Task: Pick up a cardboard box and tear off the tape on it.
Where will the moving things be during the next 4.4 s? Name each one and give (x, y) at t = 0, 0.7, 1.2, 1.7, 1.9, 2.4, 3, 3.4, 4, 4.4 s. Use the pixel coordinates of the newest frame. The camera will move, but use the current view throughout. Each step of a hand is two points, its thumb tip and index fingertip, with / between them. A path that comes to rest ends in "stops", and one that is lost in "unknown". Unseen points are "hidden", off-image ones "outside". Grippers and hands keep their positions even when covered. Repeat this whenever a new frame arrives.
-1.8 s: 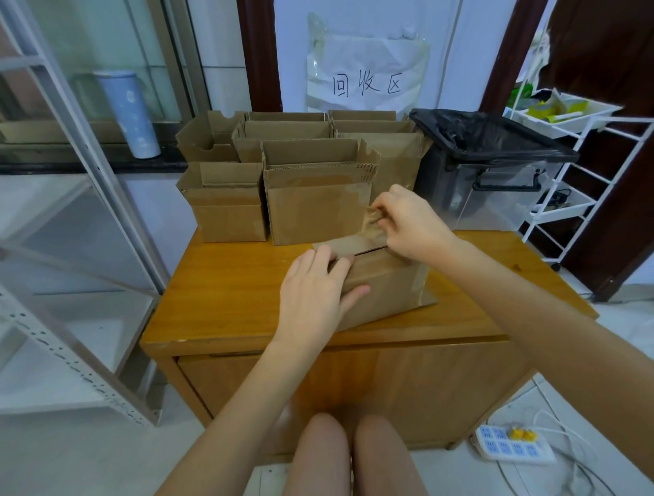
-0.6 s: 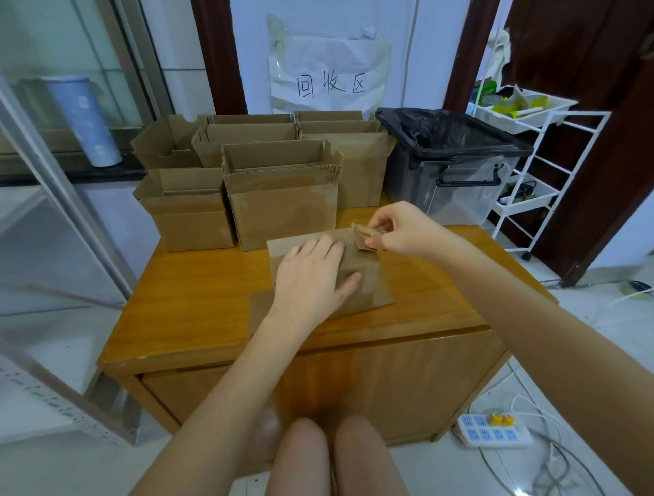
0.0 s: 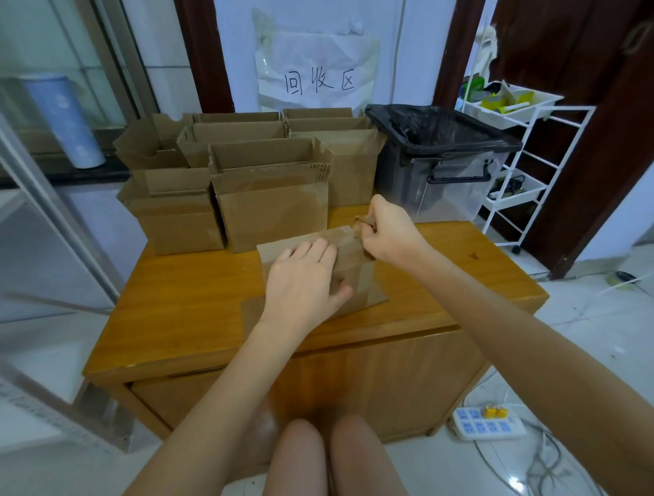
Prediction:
small brown cardboard box: (322, 272) (322, 275) (322, 277) (318, 277) (315, 277) (314, 278) (307, 281) (295, 292) (288, 283) (289, 288)
crumpled strip of packing tape: (365, 222) (347, 240) (351, 239) (355, 233) (355, 235) (356, 236) (344, 230) (327, 239) (295, 258) (286, 260)
left hand: (353, 271)/(337, 240) (350, 275)/(331, 255) (351, 267)/(336, 240) (358, 258)/(355, 221) (354, 260)/(357, 223) (350, 258)/(356, 225) (340, 258)/(349, 214) (316, 264)/(324, 235) (268, 285)/(284, 260) (279, 300)/(276, 271)
right hand: (363, 219)/(368, 217) (336, 250)/(343, 235) (350, 245)/(353, 238) (363, 247)/(357, 217) (352, 295)/(365, 258) (347, 293)/(363, 272) (346, 290)/(355, 253) (346, 283)/(345, 238) (307, 285)/(302, 243) (321, 287)/(299, 247)

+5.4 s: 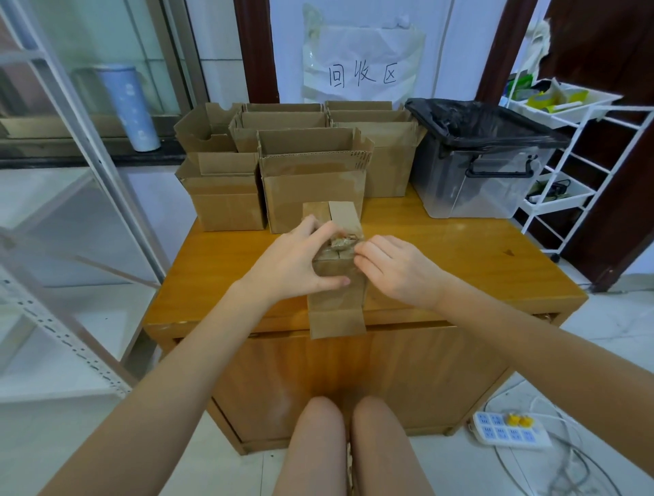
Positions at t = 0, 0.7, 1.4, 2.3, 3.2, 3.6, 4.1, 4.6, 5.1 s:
crumpled strip of packing tape: (342, 243) (343, 244) (355, 246) (348, 246) (346, 247) (342, 245) (345, 243) (339, 244) (319, 246)
left hand: (352, 279)/(347, 230) (345, 280)/(344, 226) (360, 275)/(355, 229) (341, 279)/(335, 235) (337, 254)/(352, 207) (344, 274)/(347, 215) (318, 270)/(350, 217) (307, 250)/(344, 231) (284, 238)/(300, 239)
right hand: (359, 255)/(357, 257) (368, 268)/(352, 262) (370, 251)/(365, 258) (355, 253)/(363, 261) (350, 252)/(357, 255) (349, 251)/(358, 255) (352, 252)/(362, 255) (347, 272)/(350, 222) (321, 262)/(328, 243)

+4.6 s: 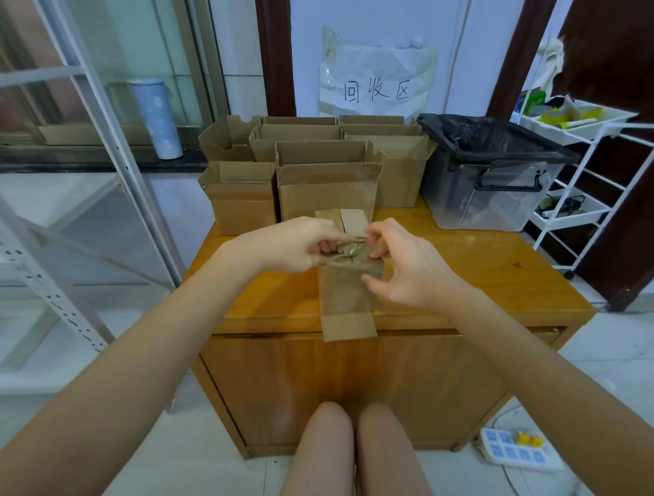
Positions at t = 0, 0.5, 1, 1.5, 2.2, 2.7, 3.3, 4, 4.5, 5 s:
small brown cardboard box: (345, 272) (340, 276) (337, 276) (336, 277) (342, 273) (348, 273) (354, 272) (355, 272) (360, 272) (364, 272)
crumpled strip of packing tape: (349, 250) (331, 250) (335, 252) (331, 250) (378, 256) (402, 247) (387, 257) (398, 251) (419, 247) (418, 241)
left hand: (319, 255)/(355, 237) (299, 242)/(314, 243) (335, 248)/(334, 244) (332, 257)/(333, 245) (339, 278)/(340, 253) (356, 273)/(366, 230) (367, 274)/(374, 241) (365, 274)/(373, 240) (375, 272)/(380, 239) (376, 271)/(384, 237)
right hand: (357, 276)/(361, 229) (332, 266)/(339, 248) (326, 255)/(337, 251) (337, 253)/(354, 267) (382, 259)/(367, 252) (395, 250)/(381, 243) (403, 252)/(381, 232) (398, 261)/(393, 238) (416, 254)/(415, 235) (418, 252)/(415, 234)

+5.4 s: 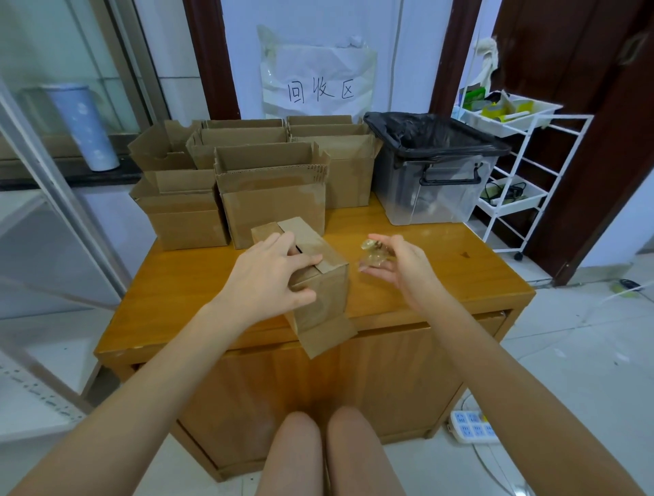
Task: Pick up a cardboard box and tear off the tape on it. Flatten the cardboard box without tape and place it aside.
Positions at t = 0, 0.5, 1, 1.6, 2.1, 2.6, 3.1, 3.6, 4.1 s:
small brown cardboard box: (311, 280) (314, 279) (318, 275) (323, 267) (343, 252) (363, 239) (365, 233) (366, 229) (365, 224)
crumpled strip of packing tape: (375, 252) (380, 243) (385, 232) (399, 217) (427, 176) (435, 158) (449, 104) (429, 121) (421, 145)
left hand: (320, 282)/(325, 248) (326, 278)/(331, 241) (337, 298)/(325, 251) (364, 278)/(341, 234) (395, 243)/(358, 224) (410, 222)/(374, 205) (409, 208)/(380, 187) (411, 201)/(379, 186) (409, 196)/(379, 181)
right hand: (381, 243)/(368, 237) (374, 259)/(381, 228) (384, 243)/(381, 223) (405, 214)/(405, 197) (433, 174)/(427, 168) (439, 152)/(444, 144) (450, 97)/(464, 97) (431, 117)/(440, 114) (422, 138)/(424, 134)

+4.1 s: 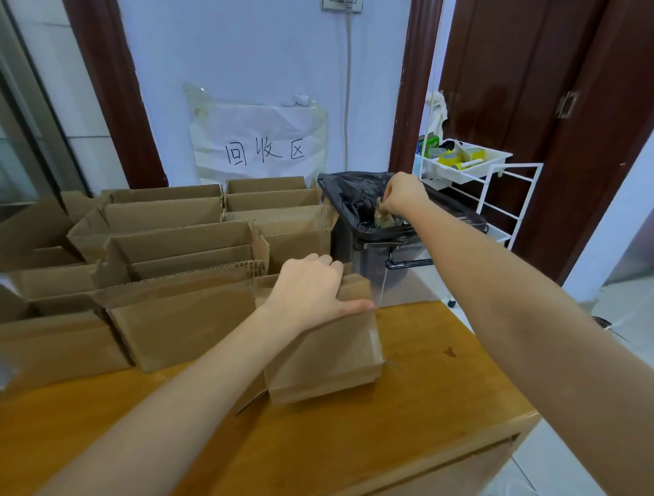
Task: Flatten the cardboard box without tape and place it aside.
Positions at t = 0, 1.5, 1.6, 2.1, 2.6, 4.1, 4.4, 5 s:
small brown cardboard box: (319, 335) (218, 460) (221, 452) (216, 450) (213, 436) (209, 448) (228, 422) (244, 432)
left hand: (374, 298)/(334, 271) (288, 448)/(267, 349) (249, 436)/(245, 346) (184, 409)/(201, 392) (207, 395)/(197, 383) (163, 473)/(130, 359) (172, 442)/(142, 349) (187, 394)/(168, 397)
right hand: (384, 206)/(386, 201) (266, 427)/(281, 325) (272, 431)/(289, 326) (264, 455)/(263, 371) (264, 453)/(234, 366) (259, 468)/(277, 348) (268, 398)/(308, 307) (304, 383)/(300, 372)

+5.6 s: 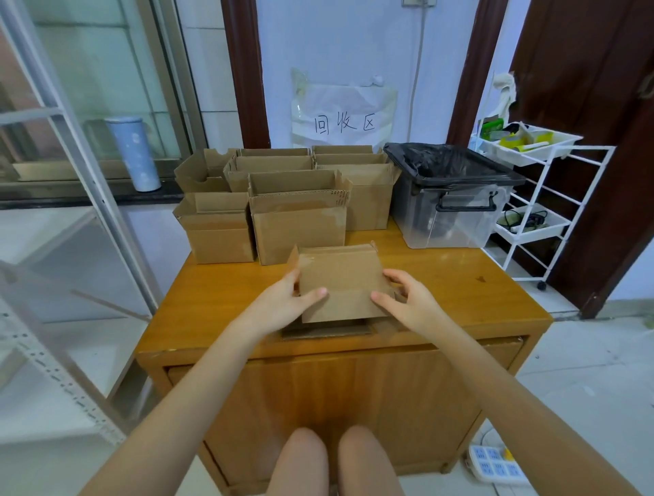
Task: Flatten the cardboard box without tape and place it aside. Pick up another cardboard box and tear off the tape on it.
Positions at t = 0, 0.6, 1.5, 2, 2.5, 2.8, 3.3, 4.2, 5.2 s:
small brown cardboard box: (339, 286) (350, 305) (354, 303) (364, 304) (387, 295) (434, 289) (455, 287) (457, 281) (457, 281)
left hand: (330, 286)/(311, 263) (341, 316)/(337, 293) (331, 305)/(315, 283) (330, 301)/(298, 302) (370, 299)/(333, 284) (422, 299)/(400, 283) (386, 266)/(369, 243) (280, 243)/(252, 217) (276, 229)/(251, 213)
right hand: (371, 292)/(381, 267) (378, 315)/(378, 289) (367, 308)/(371, 284) (375, 312)/(406, 284) (417, 295)/(418, 290) (456, 295)/(466, 279) (446, 267)/(448, 255) (327, 236)/(350, 217) (328, 231)/(344, 212)

